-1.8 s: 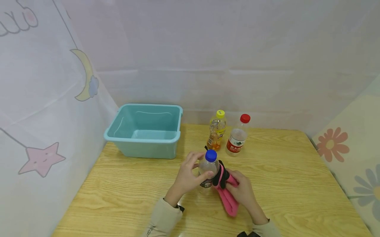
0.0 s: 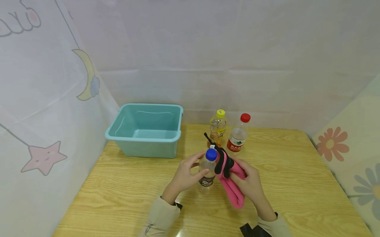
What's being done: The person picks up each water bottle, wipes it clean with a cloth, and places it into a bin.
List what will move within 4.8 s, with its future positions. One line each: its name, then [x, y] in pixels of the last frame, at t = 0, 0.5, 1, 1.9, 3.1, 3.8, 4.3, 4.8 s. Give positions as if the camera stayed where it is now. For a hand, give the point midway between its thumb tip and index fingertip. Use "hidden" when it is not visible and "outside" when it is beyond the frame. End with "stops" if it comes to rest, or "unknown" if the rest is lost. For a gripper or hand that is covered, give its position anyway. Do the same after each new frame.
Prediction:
blue-capped Pepsi bottle: [208, 171] [208, 171] [208, 171] [208, 171] [196, 170] [186, 168] [176, 169] [165, 168]
pink cloth with black trim: [229, 176] [228, 178] [224, 184] [225, 189] [243, 195] [240, 197] [239, 194] [239, 194]
left hand: [211, 162] [212, 162] [212, 163] [211, 162] [199, 162] [187, 160] [176, 161] [164, 162]
right hand: [233, 167] [229, 168] [226, 173] [227, 179] [246, 188] [232, 182] [214, 161] [198, 145]

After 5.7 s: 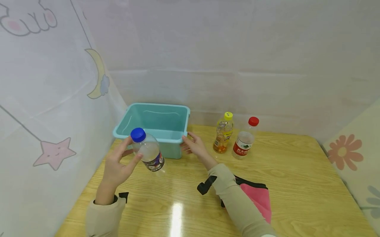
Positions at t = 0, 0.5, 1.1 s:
blue-capped Pepsi bottle: [149, 151] [141, 133] [150, 112]
left hand: [142, 145] [131, 122] [144, 95]

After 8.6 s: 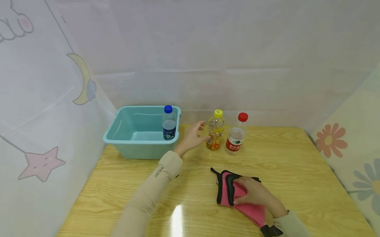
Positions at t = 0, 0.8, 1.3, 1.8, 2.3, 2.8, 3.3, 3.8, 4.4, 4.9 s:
pink cloth with black trim: [239, 195] [240, 194] [243, 192] [249, 188] [252, 183] [251, 176] [251, 172] [248, 168] [240, 170] [238, 172]
yellow-capped drink bottle: [216, 130] [215, 131] [215, 131] [215, 134] [214, 138] [214, 145] [216, 153] [218, 163] [217, 169] [217, 168]
left hand: [212, 129] [219, 123] [219, 124] [219, 127] [218, 131] [219, 138] [221, 146] [222, 156] [221, 162] [222, 162]
right hand: [238, 193] [238, 195] [244, 188] [248, 182] [253, 178] [255, 174] [255, 170] [252, 166] [244, 166] [239, 167]

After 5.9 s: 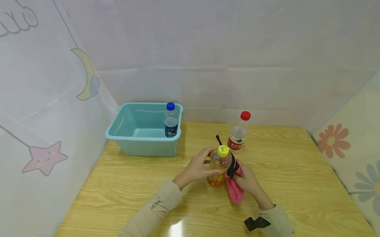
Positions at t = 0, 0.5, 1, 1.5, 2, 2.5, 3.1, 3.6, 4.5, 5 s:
pink cloth with black trim: [234, 178] [230, 183] [228, 184] [228, 185] [230, 179] [235, 173] [236, 168] [233, 170] [228, 176] [226, 183]
right hand: [234, 168] [231, 173] [228, 174] [227, 173] [233, 172] [238, 168] [240, 165] [236, 165] [229, 169] [228, 173]

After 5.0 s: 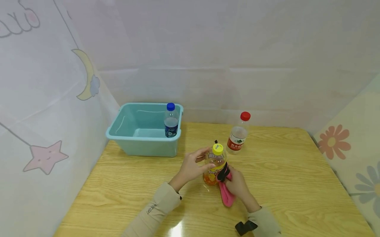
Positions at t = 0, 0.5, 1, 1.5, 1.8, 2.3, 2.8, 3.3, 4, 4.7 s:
pink cloth with black trim: [226, 183] [227, 186] [229, 186] [233, 181] [235, 177] [236, 172] [233, 169] [231, 170] [229, 176] [226, 183]
right hand: [227, 173] [227, 175] [230, 177] [235, 175] [238, 173] [239, 168] [236, 163] [232, 163] [230, 166] [226, 172]

